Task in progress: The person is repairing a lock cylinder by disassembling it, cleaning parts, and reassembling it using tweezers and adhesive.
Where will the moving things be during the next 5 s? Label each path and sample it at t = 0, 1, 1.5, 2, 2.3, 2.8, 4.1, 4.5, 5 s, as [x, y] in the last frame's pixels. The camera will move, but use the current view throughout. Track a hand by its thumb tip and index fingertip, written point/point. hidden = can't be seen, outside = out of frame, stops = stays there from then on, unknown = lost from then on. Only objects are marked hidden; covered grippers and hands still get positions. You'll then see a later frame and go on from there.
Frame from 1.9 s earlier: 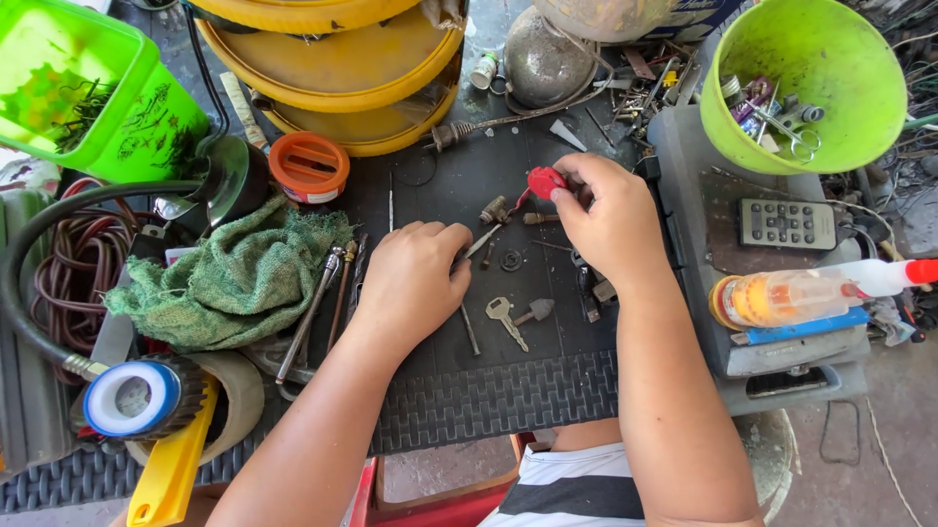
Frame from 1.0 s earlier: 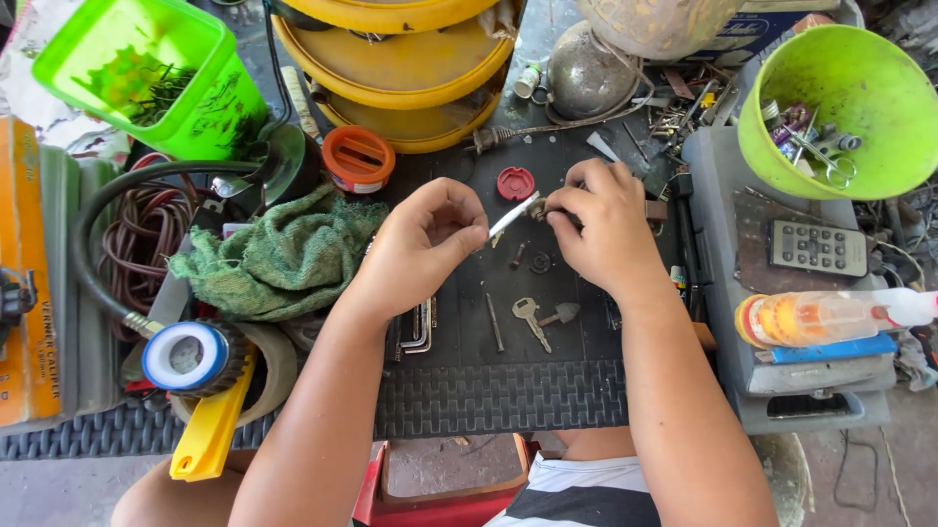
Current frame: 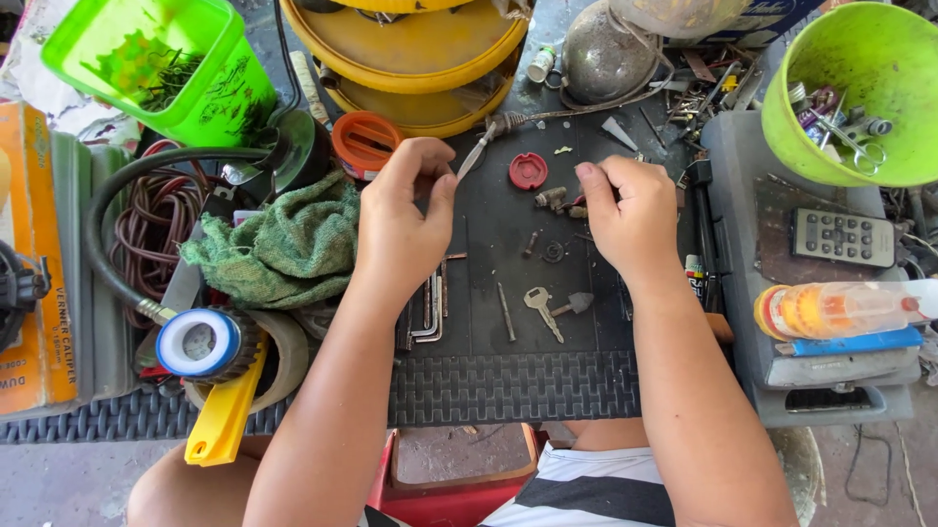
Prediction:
metal tweezers: [469, 161] [508, 209] [506, 213] [501, 211] [498, 209] [495, 207] [485, 222] hidden hidden
left hand: [445, 173]/[452, 156] [495, 215]/[506, 197] [488, 226]/[502, 207] [485, 222]/[495, 204] [481, 217]/[493, 200] [491, 216]/[493, 203] [472, 178]/[486, 179] [453, 197]/[454, 187] [439, 226]/[442, 218]
right hand: [591, 160]/[590, 197] [551, 194]/[540, 201] [546, 192]/[538, 197] [546, 201]/[538, 193] [544, 209]/[537, 200] [534, 218]/[524, 211] [521, 250]/[507, 247] [537, 242]/[523, 231] [537, 235]/[529, 230]

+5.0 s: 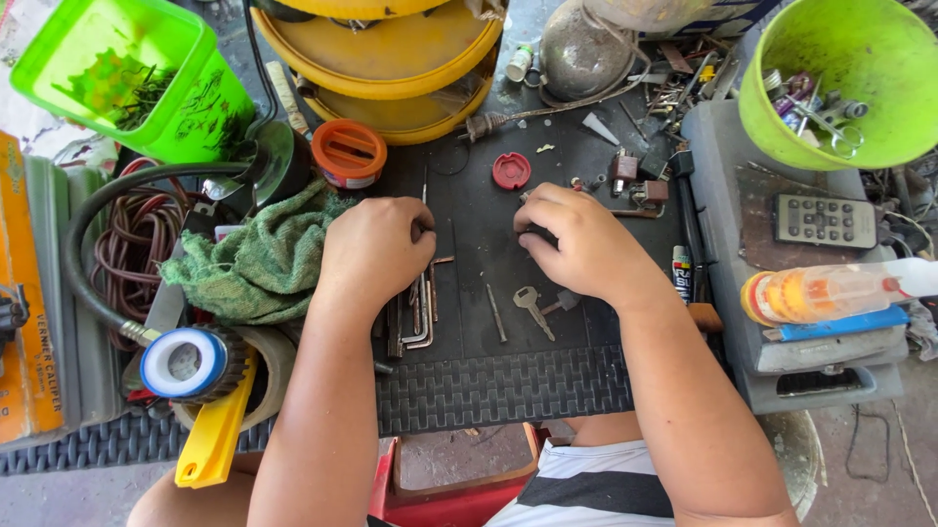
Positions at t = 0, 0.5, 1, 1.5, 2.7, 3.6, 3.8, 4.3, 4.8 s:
red round plastic cap: [510, 171] [510, 171] [510, 171] [510, 171] [539, 173] [522, 150] stops
left hand: [426, 233]/[429, 225] [476, 242]/[470, 216] [498, 254]/[498, 232] [502, 256]/[505, 232] [488, 243]/[497, 228] [513, 210]/[520, 187] [510, 205]/[517, 177] [519, 213]/[523, 193] [514, 201]/[523, 182]
right hand: [524, 237]/[516, 232] [645, 144]/[646, 128] outside outside [549, 212]/[547, 186] [547, 197]/[534, 192] [548, 212]/[537, 197] [550, 218]/[564, 188] [546, 218]/[553, 189]

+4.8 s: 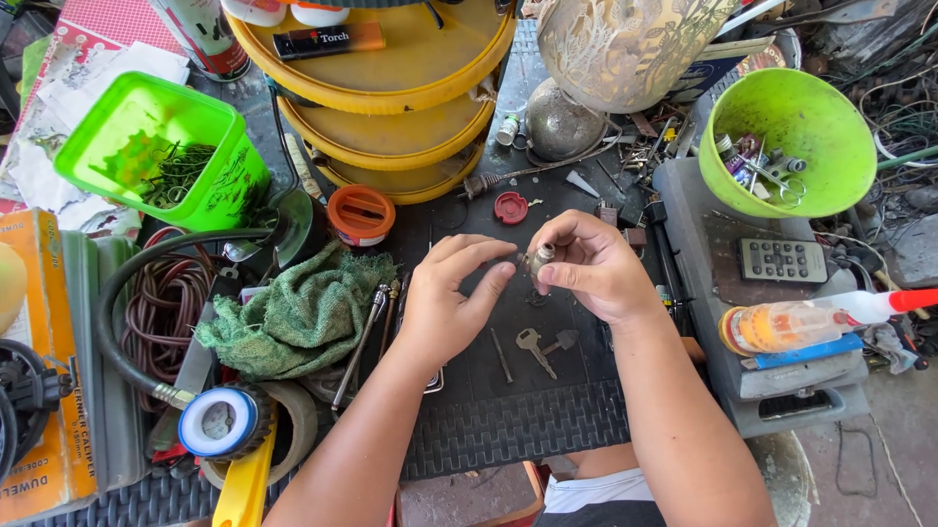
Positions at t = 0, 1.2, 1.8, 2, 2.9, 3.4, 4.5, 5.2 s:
brass cylinder fitting with red lever: [536, 262] [557, 285] [560, 314] [557, 317] [553, 317] [554, 292] [542, 283] [539, 284]
left hand: [509, 262]/[515, 245] [529, 300]/[537, 286] [532, 325]/[543, 309] [530, 331]/[544, 308] [530, 330]/[535, 306] [534, 313]/[534, 286] [524, 295]/[530, 281] [522, 294]/[525, 282]
right hand: [536, 273]/[541, 248] [559, 300]/[561, 274] [561, 335]/[567, 297] [561, 337]/[568, 300] [553, 332]/[565, 298] [556, 304]/[561, 280] [543, 288]/[550, 270] [546, 287]/[549, 273]

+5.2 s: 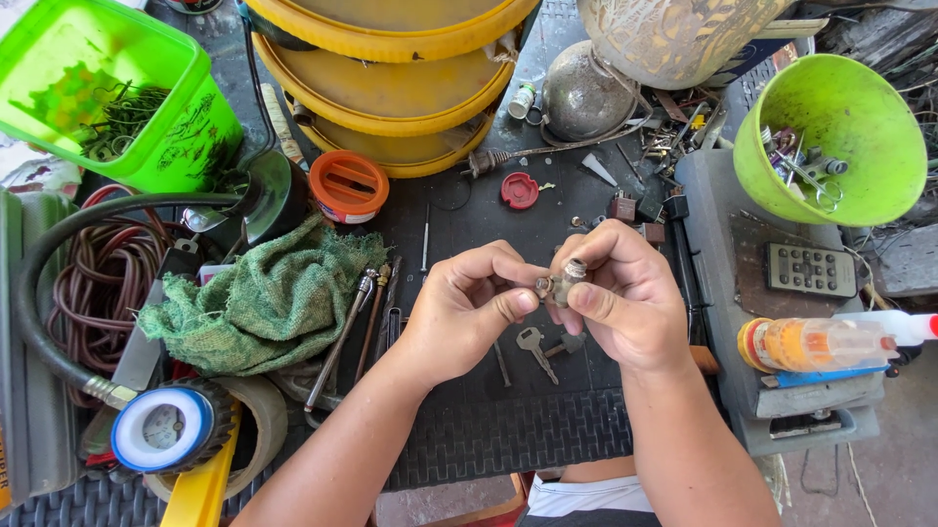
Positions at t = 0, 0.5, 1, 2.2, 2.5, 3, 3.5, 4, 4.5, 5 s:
brass cylinder fitting with red lever: [561, 283] [558, 275] [552, 271] [547, 257] [553, 263] [558, 265] [559, 261] [551, 265] stops
left hand: [541, 293]/[545, 279] [535, 284]/[540, 274] [532, 279]/[540, 269] [527, 270]/[532, 262] [540, 280]/[542, 267] [538, 277]/[539, 262] [536, 280]/[540, 265] [531, 279]/[536, 266] [533, 276]/[538, 267] [550, 289]/[553, 267]
right hand: [572, 287]/[575, 271] [562, 280]/[570, 265] [553, 272]/[562, 261] [550, 258]/[556, 248] [564, 263]/[565, 249] [572, 269]/[570, 250] [563, 270]/[572, 250] [548, 270]/[559, 252] [558, 266]/[566, 249] [561, 257]/[543, 241]

